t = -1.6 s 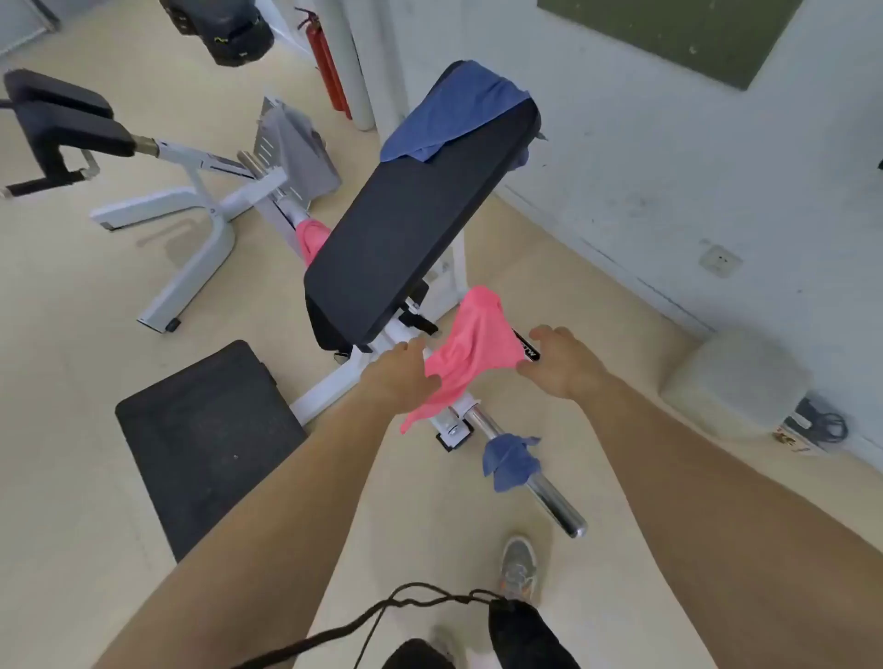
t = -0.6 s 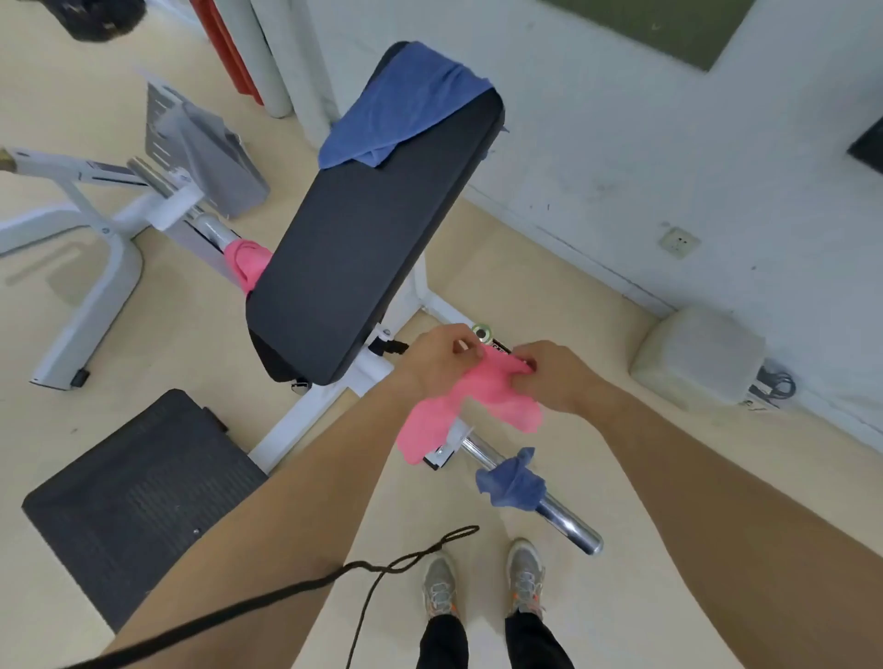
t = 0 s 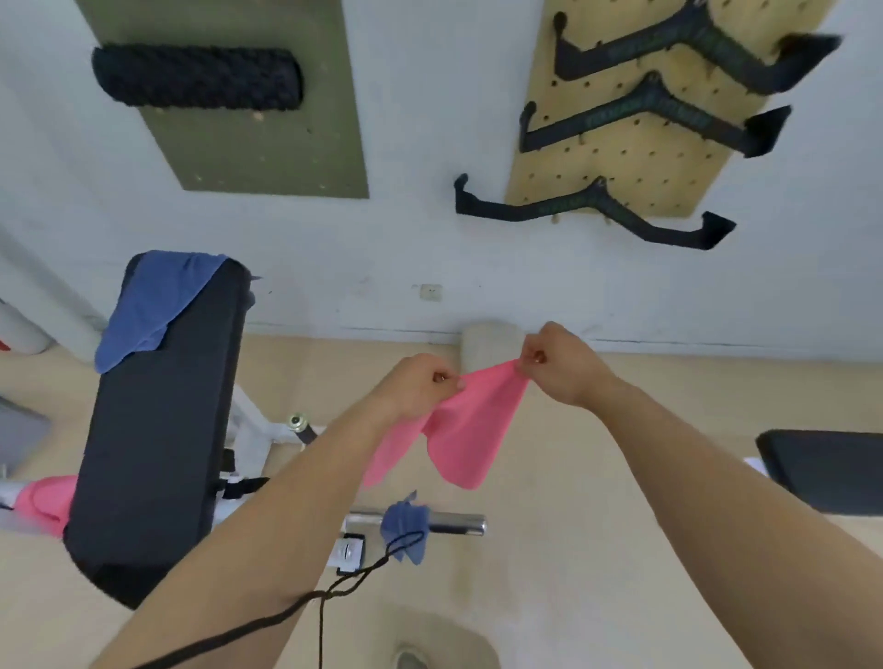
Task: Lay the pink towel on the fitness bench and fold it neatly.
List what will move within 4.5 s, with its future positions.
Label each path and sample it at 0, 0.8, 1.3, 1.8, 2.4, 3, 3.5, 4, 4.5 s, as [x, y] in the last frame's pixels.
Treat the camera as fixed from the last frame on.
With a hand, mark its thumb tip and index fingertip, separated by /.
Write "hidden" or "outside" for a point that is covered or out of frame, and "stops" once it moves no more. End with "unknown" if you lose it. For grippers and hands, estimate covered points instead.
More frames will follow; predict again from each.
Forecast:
pink towel: [462, 418] outside outside outside outside [882, 480] outside outside outside
left hand: [462, 385]/[456, 394] outside outside outside outside [835, 428]/[817, 433] [848, 478]/[833, 467] [829, 473]/[817, 460] [799, 431]/[796, 433]
right hand: [523, 363]/[526, 374] outside outside outside outside outside outside [880, 492]/[863, 472] [838, 474]/[825, 450]

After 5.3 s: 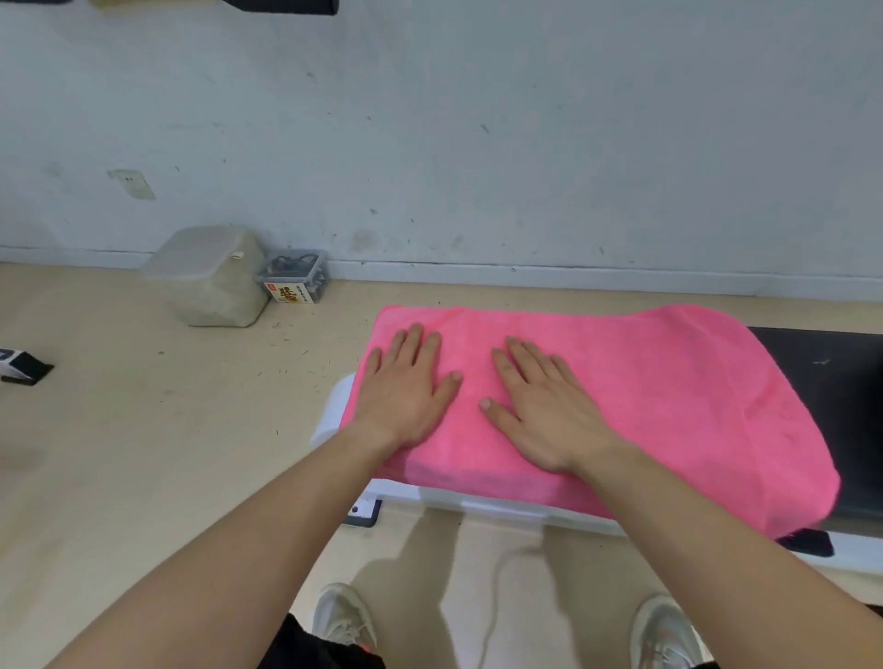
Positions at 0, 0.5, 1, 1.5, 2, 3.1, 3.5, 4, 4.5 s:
pink towel: [604, 400] [528, 395] [568, 403] [619, 427] [604, 431] [572, 387] [578, 379] [667, 407] [614, 418]
left hand: [455, 371]/[434, 330] [670, 367]/[647, 328] [741, 370]/[765, 371] [734, 364]/[728, 355] [730, 414]/[739, 394] [793, 375]/[781, 330] [805, 366]/[792, 316] [494, 367]/[469, 326] [377, 371]/[353, 374]
right hand: [483, 395]/[496, 342] [788, 417]/[790, 367] [786, 398]/[796, 403] [821, 428]/[821, 418] [863, 449]/[868, 447] [821, 439]/[837, 403] [859, 445]/[836, 388] [542, 388]/[556, 343] [421, 405]/[407, 382]

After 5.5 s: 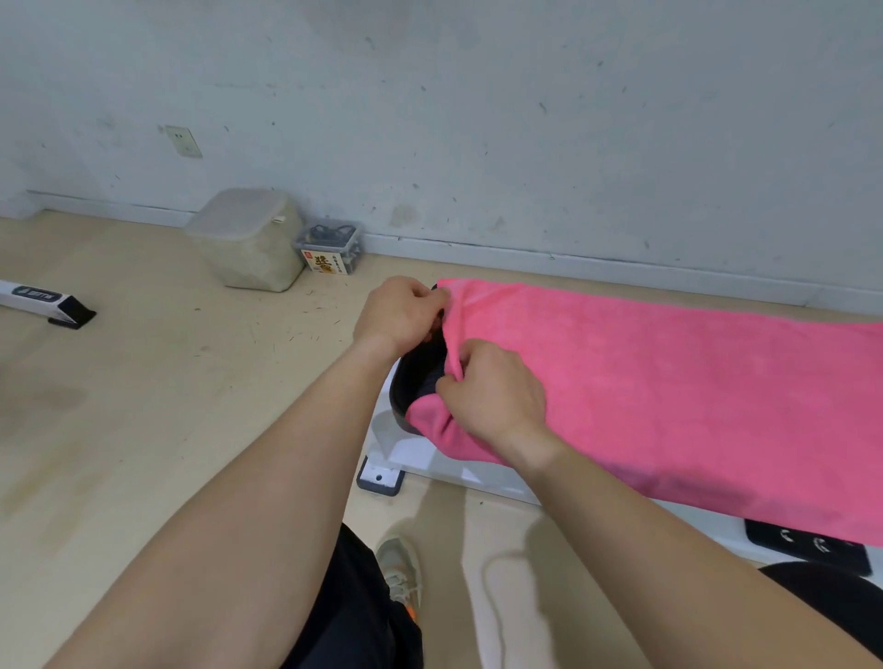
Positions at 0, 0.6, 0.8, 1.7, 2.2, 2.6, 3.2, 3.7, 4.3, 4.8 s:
pink towel: [662, 393] [717, 407] [745, 413] [838, 429] [795, 443] [812, 434] [820, 464] [808, 457] [839, 464] [844, 465]
left hand: [445, 289]/[440, 315] [480, 280]/[465, 288] [490, 287]/[487, 286] [869, 226]/[862, 224] outside outside [815, 378]/[811, 372] [783, 374]/[807, 366] [855, 363]/[833, 364] [875, 365]/[852, 367]
right hand: [454, 381]/[462, 382] [554, 396]/[548, 383] [602, 399]/[592, 375] outside outside outside [869, 394]/[836, 393] [813, 371]/[808, 375] [868, 359]/outside outside

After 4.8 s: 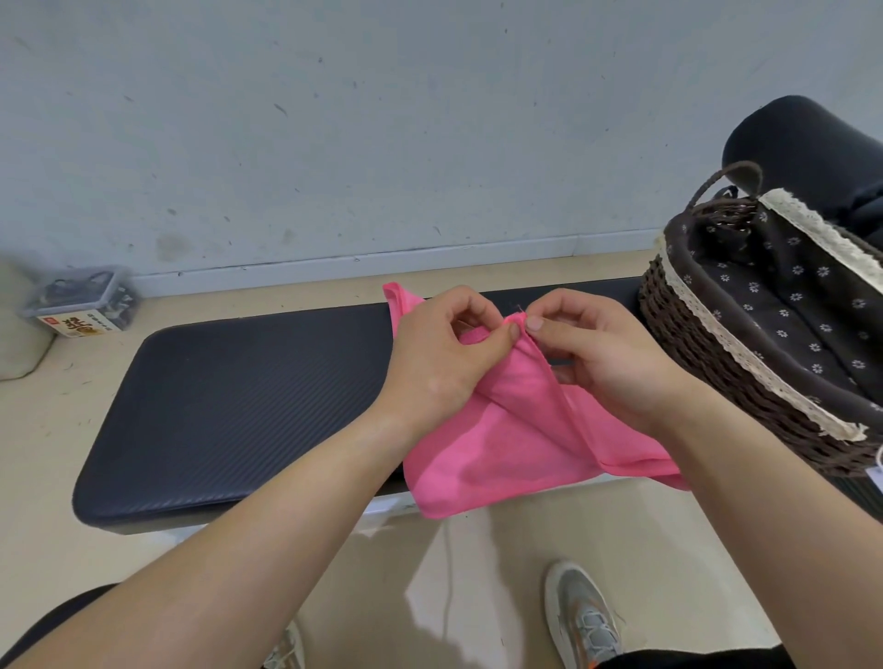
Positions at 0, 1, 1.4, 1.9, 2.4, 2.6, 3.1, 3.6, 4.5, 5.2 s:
pink towel: [510, 428] [515, 403] [428, 415] [424, 439] [402, 385] [394, 349] [380, 356] [378, 358] [381, 368] [390, 392]
left hand: [517, 328]/[501, 335] [344, 338]/[340, 347] [252, 329]/[202, 349] [90, 327]/[55, 303] [242, 245]/[251, 252] [252, 224]/[261, 228] [257, 329]/[264, 328] [254, 389]/[258, 376] [271, 380]/[246, 391] [318, 394]/[296, 345]
right hand: [520, 324]/[522, 329] [595, 283]/[602, 278] [560, 265]/[564, 270] [588, 213]/[594, 218] [513, 224]/[508, 232] [505, 217]/[493, 224] [507, 335]/[495, 325] [512, 377]/[494, 369] [434, 404]/[427, 345] [429, 388]/[452, 332]

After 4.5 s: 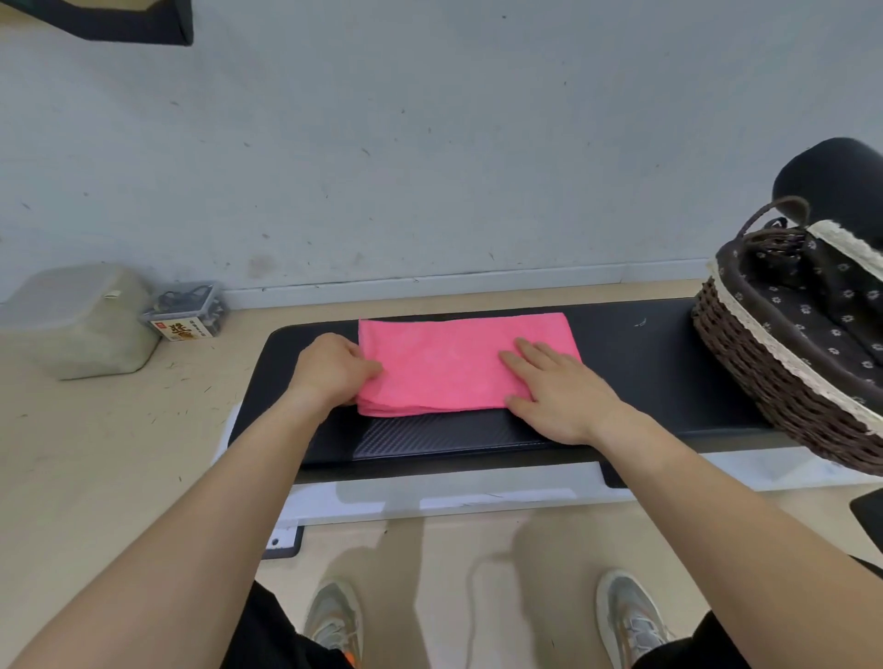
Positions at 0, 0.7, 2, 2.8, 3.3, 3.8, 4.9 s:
pink towel: [466, 363] [471, 384] [453, 387] [487, 384] [463, 382] [458, 381] [475, 384]
left hand: [376, 368]/[361, 374] [415, 381]/[393, 343] [449, 317]/[437, 299] [487, 321]/[499, 318] [446, 350]/[450, 327] [430, 360]/[393, 353] [429, 368]/[429, 346]
right hand: [510, 395]/[503, 347] [506, 382]/[523, 337] [475, 363]/[470, 361] [551, 326]/[538, 316] [473, 374]/[490, 329] [469, 376]/[490, 331] [515, 364]/[514, 347]

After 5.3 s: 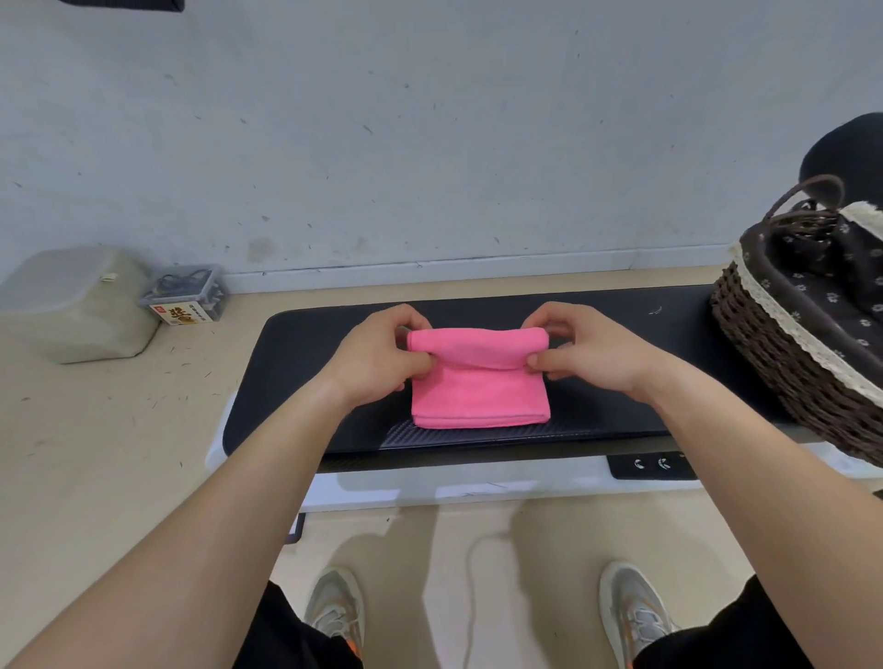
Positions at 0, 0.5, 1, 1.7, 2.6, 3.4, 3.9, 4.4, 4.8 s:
pink towel: [479, 375] [476, 396] [490, 400] [485, 419] [483, 419] [477, 410] [764, 326] outside outside
left hand: [428, 364]/[431, 344] [418, 409]/[424, 398] [480, 333]/[454, 370] [485, 381]/[467, 351] [471, 356]/[456, 332] [464, 393]/[442, 377] [753, 299]/[686, 287] outside outside/[874, 356]
right hand: [533, 363]/[524, 343] [540, 422]/[527, 396] [516, 377]/[522, 390] [469, 328]/[460, 316] [483, 354]/[489, 323] [485, 393]/[492, 369] [824, 318]/[815, 298] outside outside

